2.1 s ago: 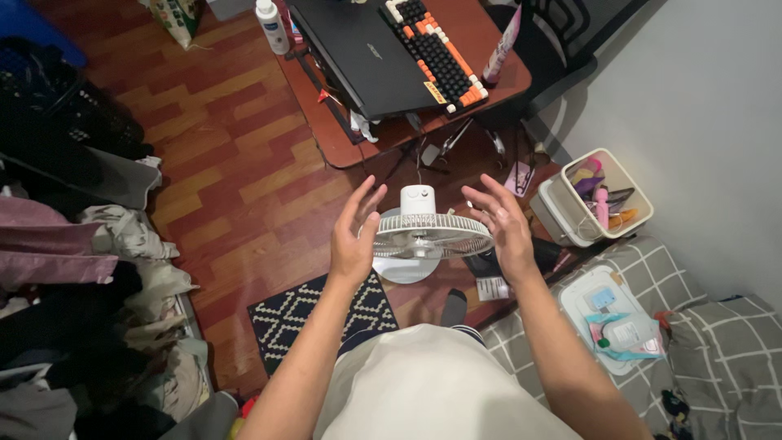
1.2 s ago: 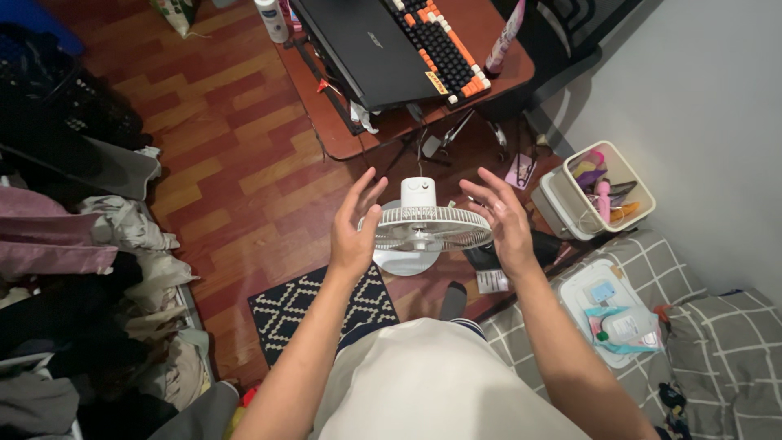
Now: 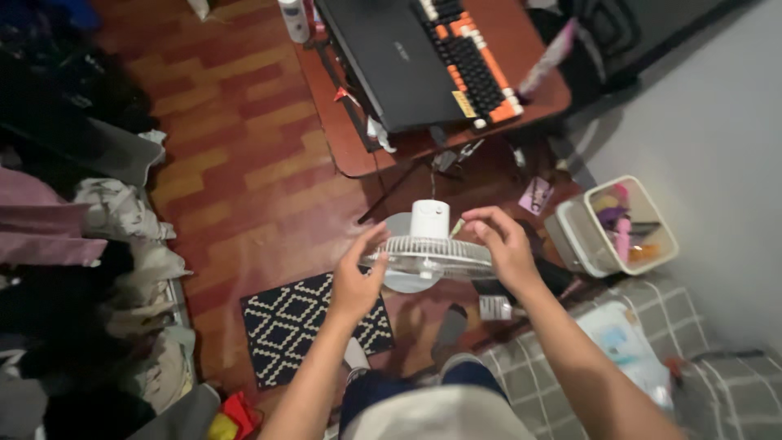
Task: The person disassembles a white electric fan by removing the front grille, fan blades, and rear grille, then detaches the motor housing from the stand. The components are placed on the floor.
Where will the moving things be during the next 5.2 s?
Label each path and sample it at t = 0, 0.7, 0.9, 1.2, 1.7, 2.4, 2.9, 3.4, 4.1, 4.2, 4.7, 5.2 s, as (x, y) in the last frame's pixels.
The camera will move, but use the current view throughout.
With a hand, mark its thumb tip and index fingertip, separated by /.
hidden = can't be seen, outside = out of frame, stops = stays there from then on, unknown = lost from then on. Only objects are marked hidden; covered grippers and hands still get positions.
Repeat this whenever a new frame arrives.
small round white blade cap: (425, 275) (425, 275) (425, 275) (425, 275) (425, 275) (432, 260) (432, 262) (435, 256) (436, 263) (436, 265) (434, 254) (435, 257)
left hand: (385, 253)/(383, 223) (382, 266)/(384, 248) (383, 279)/(384, 267) (395, 293)/(395, 283) (393, 287)/(388, 281) (391, 277)/(377, 265) (396, 271)/(392, 265) (424, 264)/(417, 254) stops
right hand: (476, 224)/(467, 217) (431, 256)/(428, 243) (427, 298)/(425, 285) (425, 288)/(428, 283) (432, 273)/(433, 272) (436, 254)/(423, 256) (434, 258)/(425, 260) (439, 251)/(427, 255) (435, 258)/(429, 264) (435, 260)/(430, 266) (435, 251)/(428, 256) (440, 252)/(427, 255)

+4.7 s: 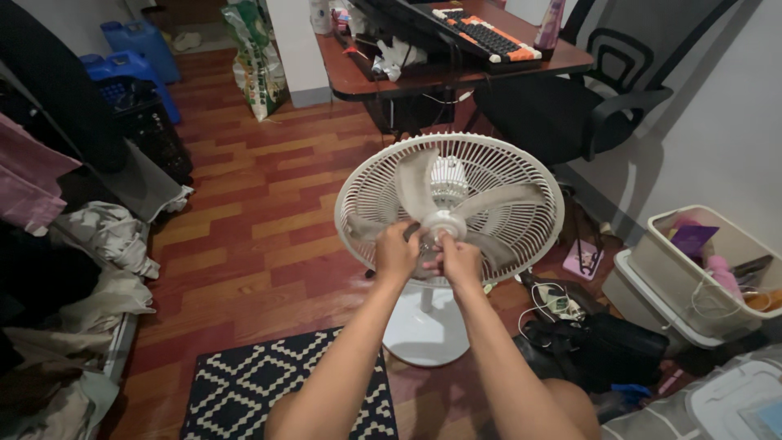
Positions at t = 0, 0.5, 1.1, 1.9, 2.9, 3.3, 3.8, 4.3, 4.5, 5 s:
left hand: (422, 229)/(418, 225) (420, 230)/(419, 224) (421, 233)/(418, 228) (420, 249)/(415, 232) (420, 258)/(415, 232) (420, 258)/(415, 232) (429, 251)/(412, 231) (436, 245)/(423, 236) (444, 244)/(428, 234) (432, 234)/(416, 236)
right hand: (441, 232)/(434, 248) (449, 231)/(431, 243) (448, 231)/(429, 251) (444, 235)/(430, 248) (442, 245)/(453, 251) (445, 264)/(452, 251) (444, 268)/(453, 244) (444, 260)/(450, 246) (449, 262)/(455, 237) (444, 260)/(449, 236)

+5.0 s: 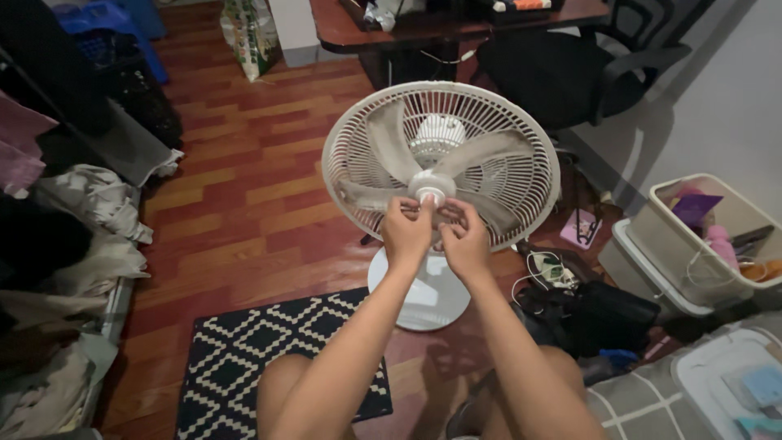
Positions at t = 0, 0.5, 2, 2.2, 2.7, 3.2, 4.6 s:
white five-blade fan propeller: (431, 187) (431, 187) (431, 187) (431, 187) (431, 187) (431, 187) (448, 189)
small round white blade cap: (429, 198) (430, 198) (305, 280) (305, 291) (294, 307) hidden (316, 328)
left hand: (431, 200)/(414, 202) (438, 204)/(422, 198) (276, 302)/(267, 284) (269, 305)/(256, 284) (268, 305)/(256, 279) (327, 259)/(322, 236) (476, 197)/(423, 178)
right hand: (444, 227)/(449, 202) (442, 222)/(445, 206) (307, 294)/(313, 276) (306, 304)/(312, 287) (302, 315)/(310, 294) (348, 246)/(351, 232) (484, 200)/(491, 189)

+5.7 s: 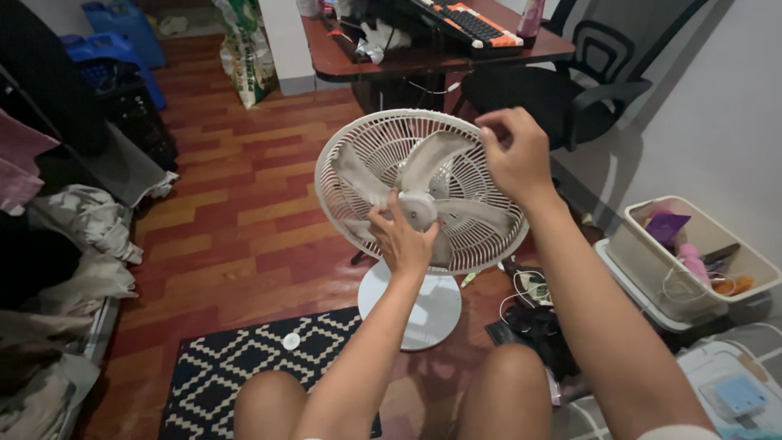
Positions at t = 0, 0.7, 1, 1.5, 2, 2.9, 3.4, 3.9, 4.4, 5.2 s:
white five-blade fan propeller: (415, 209) (416, 216) (409, 217) (412, 222) (394, 230) (326, 285) (291, 314) (287, 326) (291, 325) (285, 315)
left hand: (437, 225)/(393, 192) (437, 225)/(403, 197) (432, 221)/(391, 204) (432, 234)/(398, 203) (413, 241)/(377, 208) (339, 298)/(304, 268) (296, 324)/(268, 289) (294, 337)/(263, 278) (291, 339)/(269, 274) (256, 310)/(234, 271)
right hand: (483, 132)/(482, 123) (481, 147)/(482, 139) (475, 152)/(476, 134) (477, 149)/(477, 135) (468, 152)/(469, 134) (401, 270)/(402, 264) (298, 320)/(285, 295) (293, 340)/(271, 300) (293, 335)/(270, 298) (280, 324)/(279, 290)

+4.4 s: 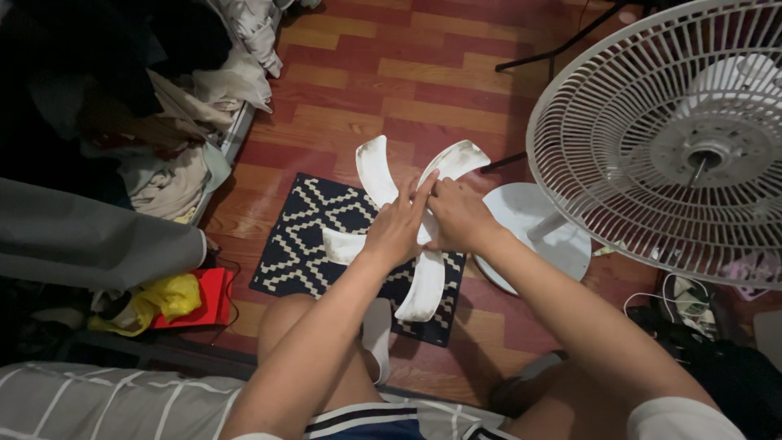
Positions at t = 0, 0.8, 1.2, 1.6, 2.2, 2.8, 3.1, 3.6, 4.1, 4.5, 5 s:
white five-blade fan propeller: (422, 222) (411, 197) (391, 204) (377, 211) (371, 228) stops
left hand: (424, 247)/(433, 171) (404, 205)/(395, 149) (389, 197)/(380, 143) (385, 199)/(372, 144) (381, 207)/(365, 162) (537, 219)/(545, 196) (641, 246)/(650, 217) (688, 209)/(673, 160) (684, 209)/(668, 162) (693, 212)/(679, 159) (687, 205)/(670, 161)
right hand: (428, 245)/(421, 196) (408, 211)/(418, 175) (380, 211)/(396, 189) (366, 208)/(374, 200) (397, 204)/(409, 184) (582, 223)/(570, 236) (675, 230)/(657, 222) (730, 172)/(669, 188) (721, 157)/(677, 183) (732, 159)/(690, 188) (727, 160)/(690, 193)

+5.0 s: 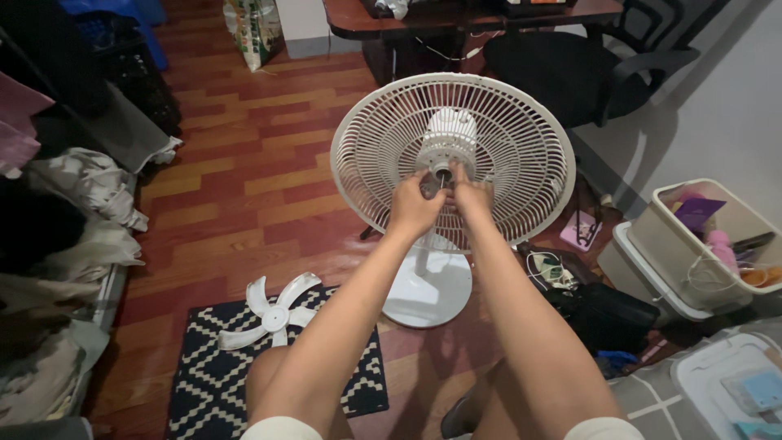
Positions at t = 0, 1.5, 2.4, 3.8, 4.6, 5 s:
left hand: (443, 191)/(426, 172) (442, 187)/(426, 168) (438, 186)/(425, 180) (435, 191)/(425, 169) (440, 164)/(427, 181) (440, 161)/(424, 176)
right hand: (453, 162)/(450, 186) (451, 155)/(442, 173) (445, 156)/(437, 172) (450, 161)/(451, 182) (452, 168)/(452, 168) (447, 179)/(452, 164)

